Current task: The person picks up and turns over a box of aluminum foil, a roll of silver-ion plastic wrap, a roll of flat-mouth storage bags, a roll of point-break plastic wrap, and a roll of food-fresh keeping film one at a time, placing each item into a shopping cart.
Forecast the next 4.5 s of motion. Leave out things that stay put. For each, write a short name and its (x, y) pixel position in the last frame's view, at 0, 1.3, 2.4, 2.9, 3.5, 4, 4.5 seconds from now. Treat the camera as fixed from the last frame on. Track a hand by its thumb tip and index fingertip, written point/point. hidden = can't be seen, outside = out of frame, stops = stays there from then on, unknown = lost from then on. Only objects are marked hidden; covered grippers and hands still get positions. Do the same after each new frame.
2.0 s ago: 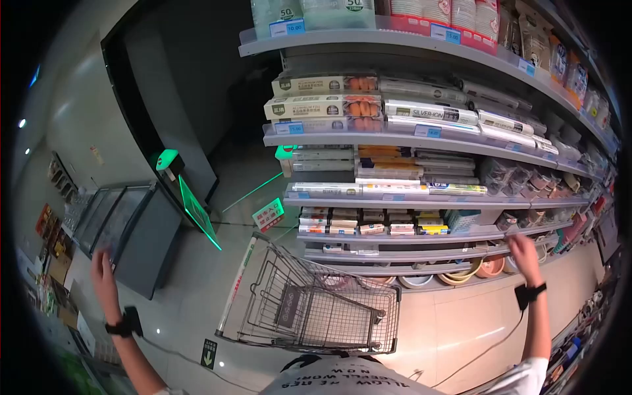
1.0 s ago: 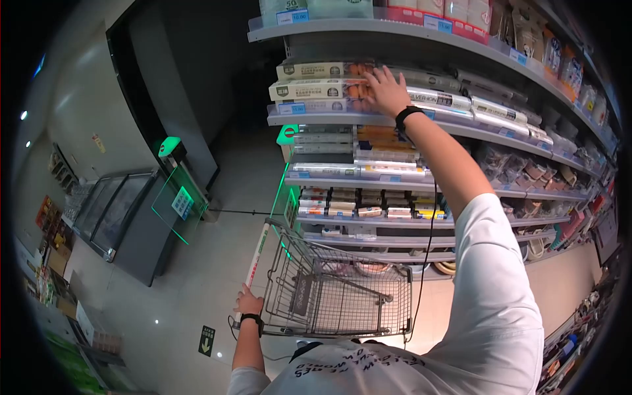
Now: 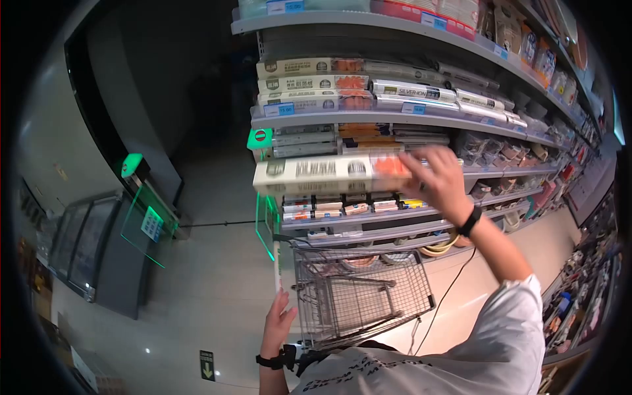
aluminum foil box: (338, 174) (397, 265) (383, 279) (379, 288) (386, 284) (382, 284) (381, 290)
left hand: (296, 310)/(281, 290) (372, 274)/(365, 254) (372, 288)/(344, 270) (354, 293)/(342, 280) (365, 295)/(349, 280) (372, 294)/(349, 281) (358, 291)/(349, 290)
right hand: (407, 185)/(405, 157) (438, 264)/(447, 241) (430, 279)/(426, 261) (428, 281)/(426, 279) (435, 266)/(424, 273) (432, 271)/(419, 269) (430, 269)/(421, 275)

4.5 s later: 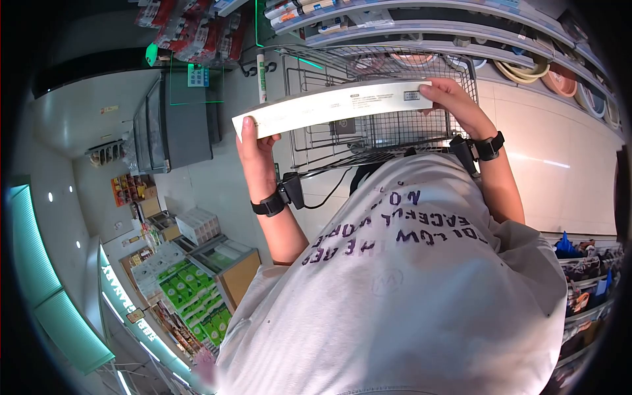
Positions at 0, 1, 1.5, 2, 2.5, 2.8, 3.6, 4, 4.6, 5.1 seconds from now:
aluminum foil box: (336, 105) (348, 104) (350, 128) (343, 134) (354, 106) (356, 107) (358, 115) (347, 113) stops
left hand: (244, 119)/(259, 112) (280, 130)/(259, 103) (292, 157)/(282, 128) (302, 133)/(305, 107) (356, 119)/(362, 128) (356, 118)/(359, 126) (351, 122)/(358, 129) (332, 116)/(337, 120) (222, 55)/(232, 46) (117, 4)/outside
right hand: (421, 85)/(411, 92) (424, 98)/(414, 69) (418, 130)/(403, 104) (389, 162)/(383, 144) (353, 128)/(356, 132) (357, 137)/(363, 136) (367, 147)/(369, 149) (394, 143)/(396, 144) outside unknown

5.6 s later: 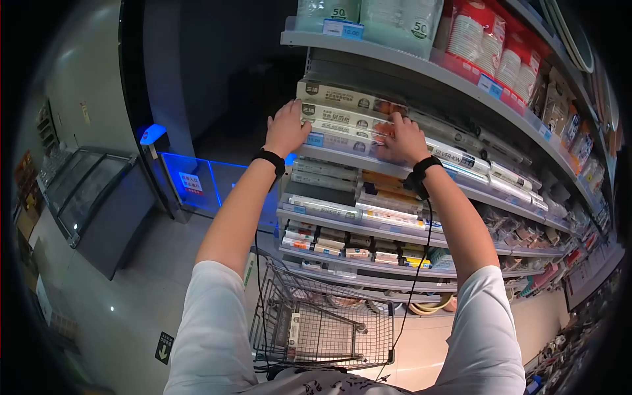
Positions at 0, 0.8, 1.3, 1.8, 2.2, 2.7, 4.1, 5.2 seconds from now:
aluminum foil box: (348, 120) (333, 215) (361, 312) (391, 318) (358, 351) (318, 371) (362, 347) (345, 355)
left hand: (305, 122)/(296, 102) (266, 225)/(263, 202) (316, 316)/(312, 305) (353, 343)/(340, 323) (311, 366)/(299, 350) (263, 375)/(261, 365) (313, 353)/(312, 336) (285, 361)/(288, 350)
right hand: (388, 138)/(393, 120) (397, 236)/(398, 215) (399, 319)/(401, 304) (423, 309)/(435, 288) (397, 346)/(406, 321) (367, 374)/(369, 353) (402, 350)/(401, 333) (399, 344)/(392, 341)

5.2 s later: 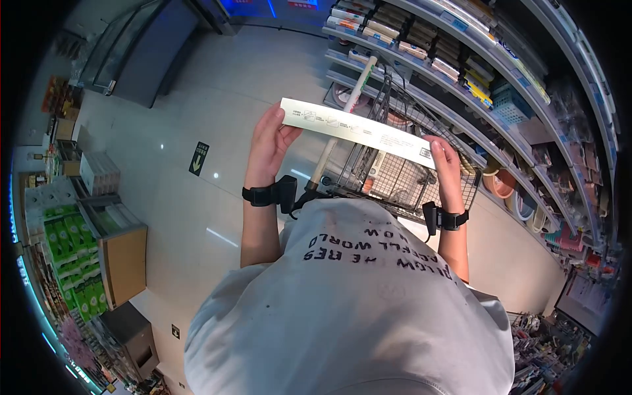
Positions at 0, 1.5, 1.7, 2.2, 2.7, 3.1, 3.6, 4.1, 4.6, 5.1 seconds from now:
aluminum foil box: (359, 129) (353, 142) (351, 147) (354, 145) (352, 135) (346, 139) (345, 139) (341, 142) (348, 143) (346, 145)
left hand: (277, 109)/(288, 101) (270, 122)/(285, 113) (271, 123)/(282, 113) (268, 117)/(296, 102) (256, 116)/(285, 100) (263, 112)/(287, 101) (265, 114)/(285, 98) (254, 123)/(277, 105) (271, 112)/(291, 109) (271, 113)/(289, 111)
right hand: (433, 142)/(425, 139) (424, 176)/(416, 169) (423, 175)/(414, 187) (425, 179)/(406, 195) (413, 188)/(421, 160) (416, 179)/(413, 178) (421, 175)/(413, 186) (416, 178)/(411, 172) (416, 180)/(415, 173) (420, 180)/(414, 183)

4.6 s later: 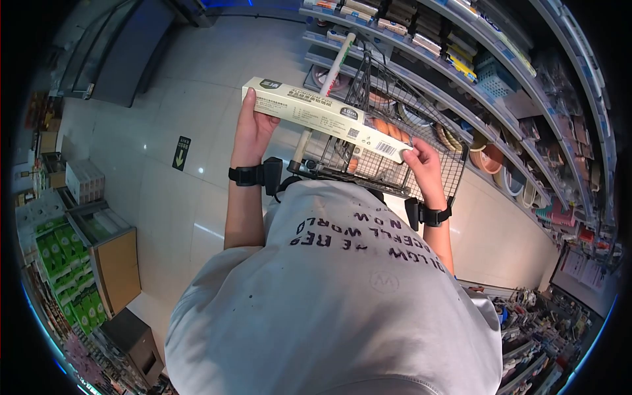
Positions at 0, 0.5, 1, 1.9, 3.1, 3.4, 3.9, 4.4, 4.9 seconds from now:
aluminum foil box: (329, 118) (329, 120) (357, 133) (405, 137) (369, 147) (361, 141) stops
left hand: (247, 89)/(268, 85) (246, 89)/(265, 86) (291, 90)/(309, 78) (390, 156)/(389, 160) (356, 167)/(351, 171) (361, 157)/(358, 154) (374, 111)/(353, 104) (345, 104)/(327, 95) (367, 80)/(350, 74)
right hand: (403, 150)/(401, 143) (407, 149)/(401, 154) (417, 175)/(404, 168) (401, 159)/(395, 166) (366, 172)/(365, 175) (364, 161)/(363, 165) (372, 176)/(372, 181) (420, 183)/(415, 182) (521, 112)/(515, 106)

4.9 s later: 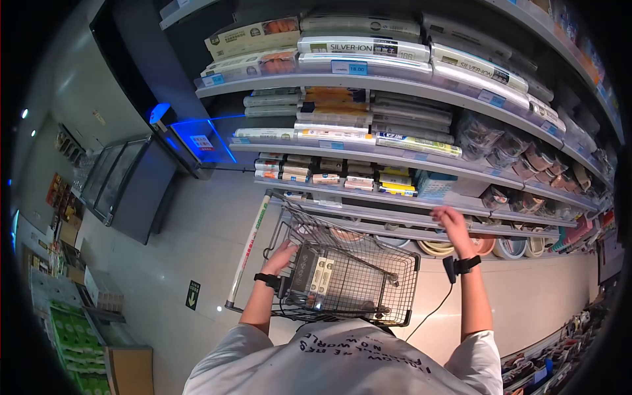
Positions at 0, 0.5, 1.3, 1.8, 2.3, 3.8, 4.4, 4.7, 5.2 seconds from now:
silver-ion plastic wrap roll: (363, 47) (363, 47) (355, 30) (307, 243) (295, 275) (384, 281) (389, 280) (383, 284) (378, 278)
left hand: (295, 247)/(288, 241) (307, 62)/(303, 41) (311, 46)/(303, 27) (247, 238)/(259, 232) (264, 248)/(275, 245) (337, 288)/(331, 256) (352, 292)/(341, 253) (341, 298)/(328, 257) (334, 285)/(327, 256)
right hand: (440, 214)/(434, 212) (406, 52)/(400, 27) (407, 29)/(406, 22) (349, 270)/(356, 251) (325, 303)/(331, 289) (435, 278)/(421, 273) (430, 282)/(422, 270) (427, 283)/(419, 273) (424, 282)/(416, 271)

